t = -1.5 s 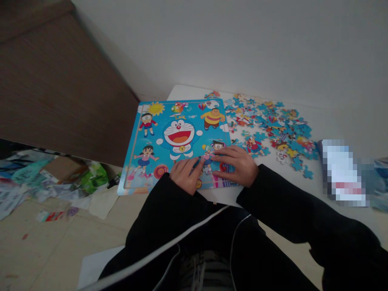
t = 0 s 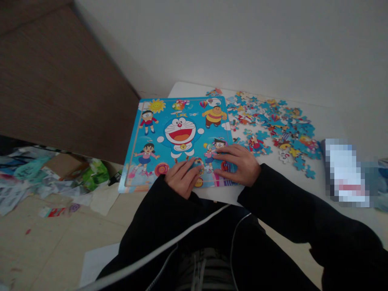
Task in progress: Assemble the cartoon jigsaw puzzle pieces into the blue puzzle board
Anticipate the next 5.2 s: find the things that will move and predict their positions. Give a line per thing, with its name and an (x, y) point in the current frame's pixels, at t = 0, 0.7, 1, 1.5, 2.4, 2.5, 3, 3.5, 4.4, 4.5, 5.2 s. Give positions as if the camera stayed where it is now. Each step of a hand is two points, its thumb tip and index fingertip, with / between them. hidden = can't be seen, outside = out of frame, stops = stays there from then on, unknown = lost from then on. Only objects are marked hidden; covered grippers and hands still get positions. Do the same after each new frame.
left hand: (197, 174)/(199, 167) (194, 173)/(197, 170) (187, 167)/(195, 161) (150, 167)/(158, 158) (137, 164)/(140, 154) (138, 164)/(142, 155) (181, 176)/(180, 163) (192, 173)/(195, 164) (197, 176)/(204, 166) stops
right hand: (216, 170)/(213, 158) (220, 162)/(213, 155) (218, 165)/(213, 155) (216, 168)/(213, 155) (200, 171)/(198, 157) (204, 171)/(201, 157) (218, 171)/(215, 157) (263, 154)/(256, 145) (295, 148)/(296, 137) (291, 154)/(290, 142) (274, 147)/(266, 133)

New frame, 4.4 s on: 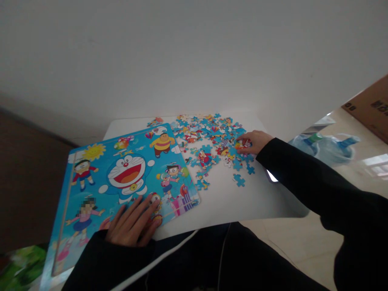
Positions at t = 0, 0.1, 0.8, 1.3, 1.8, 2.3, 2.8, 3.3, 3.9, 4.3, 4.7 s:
puzzle piece with pink balloon pattern: hidden hidden hidden (213, 137) (213, 137) (193, 157) (157, 187) stops
left hand: (154, 216)/(157, 202) (154, 216)/(157, 201) (155, 217)/(156, 203) (155, 215)/(158, 200) (162, 213)/(164, 194) (133, 230)/(139, 212) (131, 205)/(134, 189) (131, 221)/(137, 194) (123, 241)/(121, 216) (120, 244)/(118, 219) (121, 241)/(128, 216)
right hand: (237, 151)/(236, 141) (235, 157)/(233, 146) (220, 157)/(212, 146) (220, 152)/(215, 142) (217, 147)/(212, 132) (208, 166)/(197, 150) (188, 153)/(183, 144) (187, 147)/(184, 141) (185, 162)/(187, 157) (205, 173)/(206, 168) (207, 153)/(205, 149)

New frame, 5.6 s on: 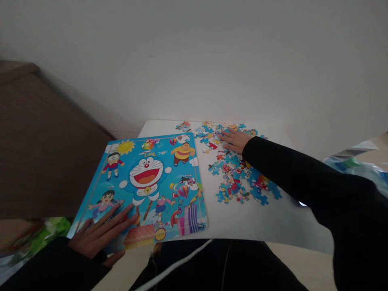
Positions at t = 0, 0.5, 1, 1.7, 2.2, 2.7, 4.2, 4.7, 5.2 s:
left hand: (116, 238)/(134, 216) (121, 237)/(136, 216) (123, 233)/(137, 214) (160, 239)/(168, 213) (187, 208)/(192, 191) (179, 195)/(179, 191) (175, 191)/(188, 186) stops
right hand: (223, 147)/(218, 137) (254, 131)/(250, 126) unknown

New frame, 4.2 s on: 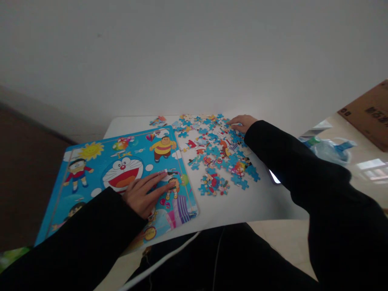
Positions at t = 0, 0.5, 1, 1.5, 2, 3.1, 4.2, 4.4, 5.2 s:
yellow and orange puzzle piece: (239, 169) (239, 169) (239, 169) (244, 151) (230, 151) (166, 198) stops
left hand: (158, 191)/(172, 184) (158, 192)/(173, 183) (158, 192)/(172, 183) (159, 192)/(173, 183) (160, 191)/(171, 181) (153, 186)/(161, 176) (162, 151)/(161, 145) (162, 150)/(161, 145) (158, 146)/(160, 140)
right hand: (231, 126)/(225, 124) (234, 155)/(230, 146) (237, 179)/(228, 158) (234, 156)/(232, 144) (227, 156)/(226, 146) (174, 204)/(172, 193) stops

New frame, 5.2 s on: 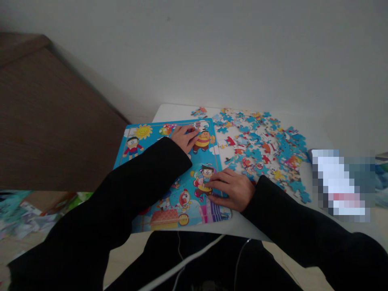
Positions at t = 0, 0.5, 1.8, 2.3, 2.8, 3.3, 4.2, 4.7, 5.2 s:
left hand: (197, 137)/(199, 131) (200, 140)/(202, 131) (202, 146)/(202, 132) (202, 144)/(202, 132) (198, 141)/(197, 128) (194, 138)/(196, 133) stops

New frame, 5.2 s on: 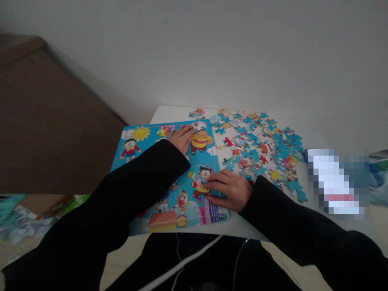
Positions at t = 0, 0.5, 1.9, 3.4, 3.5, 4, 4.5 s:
yellow and orange puzzle piece: (202, 189) (203, 184) (203, 138) (197, 139) stops
left hand: (190, 137)/(195, 129) (190, 137)/(195, 129) (197, 140)/(195, 128) (189, 140)/(191, 128) (187, 141)/(191, 128) (184, 139)/(190, 133) (188, 140)/(190, 131)
right hand: (207, 197)/(204, 188) (210, 191)/(203, 181) (206, 143)/(207, 137) (198, 141)/(196, 139) (198, 141)/(196, 140) (198, 144)/(195, 143) (199, 146)/(198, 145)

